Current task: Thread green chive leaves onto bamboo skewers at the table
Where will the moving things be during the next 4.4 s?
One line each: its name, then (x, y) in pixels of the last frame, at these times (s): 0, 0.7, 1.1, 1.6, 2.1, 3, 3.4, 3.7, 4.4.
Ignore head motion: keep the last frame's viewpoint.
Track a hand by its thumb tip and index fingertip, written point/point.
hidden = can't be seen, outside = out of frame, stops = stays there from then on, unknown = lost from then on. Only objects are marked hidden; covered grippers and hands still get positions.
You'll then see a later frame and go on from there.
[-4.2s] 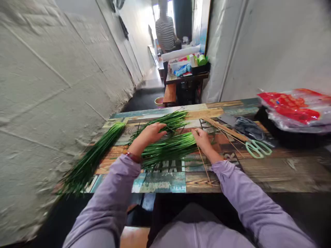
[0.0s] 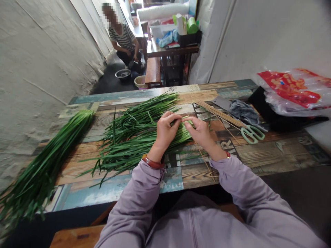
bamboo skewer: (204, 158) (203, 158) (204, 159) (205, 159) (205, 159) (202, 158) (203, 161) (203, 160) (197, 155)
row of green chives: (146, 147) (144, 148) (145, 147) (146, 147) (146, 146) (143, 147) (144, 148) (145, 146) (160, 138)
left hand: (180, 119)/(183, 120) (179, 120)/(182, 121) (179, 120)/(182, 121) (179, 120)/(182, 121) (180, 120)/(183, 122) (181, 121)/(183, 124) (182, 123)/(180, 128) (181, 124)/(181, 126) (168, 111)/(168, 112)

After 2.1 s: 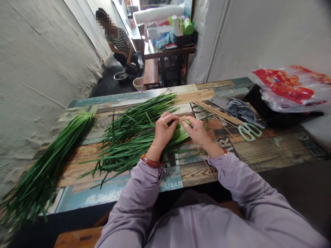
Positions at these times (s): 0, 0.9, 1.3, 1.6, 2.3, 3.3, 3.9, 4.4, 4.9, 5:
bamboo skewer: (203, 157) (201, 157) (201, 159) (202, 158) (196, 154) (199, 156) stops
row of green chives: (145, 147) (142, 147) (143, 148) (144, 147) (159, 138) (141, 145) stops
single chive leaf: hidden hidden hidden hidden hidden (170, 113) (174, 116) (179, 120) stops
left hand: (177, 120)/(180, 122) (178, 121)/(181, 124) (180, 123)/(178, 128) (179, 123)/(179, 126) (166, 112)/(166, 112) (165, 116)/(169, 114) (169, 121)/(173, 119) (176, 121)/(179, 121) stops

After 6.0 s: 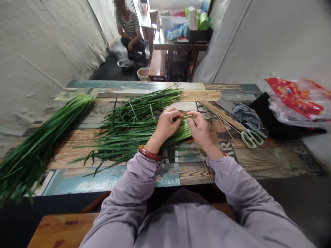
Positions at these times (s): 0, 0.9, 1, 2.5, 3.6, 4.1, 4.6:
row of green chives: (141, 141) (142, 140) (142, 139) (142, 140) (158, 133) (161, 132) (158, 134)
left hand: (180, 118)/(185, 120) (182, 118)/(182, 122) (183, 118)/(182, 122) (183, 118)/(183, 123) (168, 105)/(171, 106) (169, 105)/(169, 107) (169, 106)/(172, 105)
right hand: (188, 119)/(187, 115) (196, 113)/(186, 119) (189, 115)/(187, 120) stops

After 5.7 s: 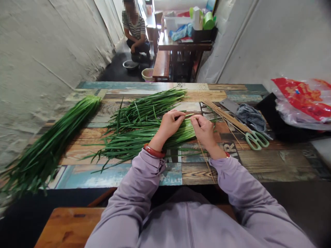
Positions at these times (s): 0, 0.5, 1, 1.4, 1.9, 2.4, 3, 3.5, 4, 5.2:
bamboo skewer: (204, 156) (203, 156) (203, 157) (203, 156) (203, 156) (203, 156) (203, 155) (202, 155) (203, 157) (200, 141)
left hand: (183, 116)/(186, 117) (183, 118)/(187, 119) (183, 117)/(187, 119) (184, 117)/(187, 119) (184, 117)/(187, 118) (184, 118)/(188, 119) (184, 117)/(188, 120) (184, 119)/(186, 123) (189, 119)/(186, 126) (186, 108)/(180, 115)

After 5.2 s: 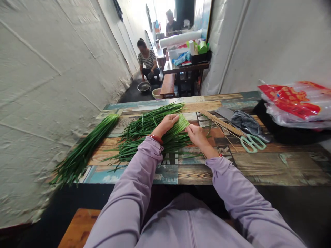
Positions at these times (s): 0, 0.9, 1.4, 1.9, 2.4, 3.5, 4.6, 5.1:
bamboo skewer: (197, 145) (199, 150) (199, 150) (198, 151) (198, 152) (196, 156) (197, 154) (196, 153)
left hand: (181, 117)/(176, 123) (181, 133)/(185, 136) (182, 123)/(185, 126) (185, 124)/(184, 127) (184, 124)/(183, 127) (182, 124)/(182, 126) (173, 117)/(174, 115) (179, 119)/(179, 125)
right hand: (187, 127)/(185, 133) (187, 128)/(185, 133) (186, 128)/(189, 136) (186, 129)/(190, 136) (186, 131)/(189, 138) (187, 133)/(189, 140) (187, 132)/(186, 138) (187, 132)/(187, 138)

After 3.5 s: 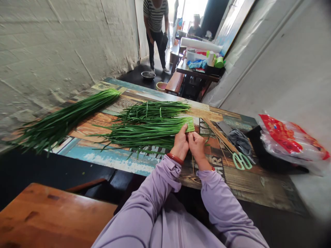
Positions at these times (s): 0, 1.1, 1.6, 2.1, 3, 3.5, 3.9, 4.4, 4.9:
bamboo skewer: (192, 158) (194, 157) (194, 155) (195, 155) (193, 148) (195, 145) (194, 147) (212, 104) (228, 107)
row of green chives: (152, 132) (149, 132) (152, 132) (152, 133) (148, 131) (147, 130) (147, 130) (162, 107) (172, 103)
left hand: (187, 124)/(187, 125) (182, 114)/(184, 112) (186, 117)/(184, 124) unknown
right hand: (190, 134)/(190, 141) (191, 132)/(187, 138) (190, 133)/(187, 139) (190, 133)/(188, 139) (201, 127)/(195, 132) (189, 114)/(188, 118) (189, 111)/(189, 118) (206, 64)/(203, 76) (228, 58)/(223, 73)

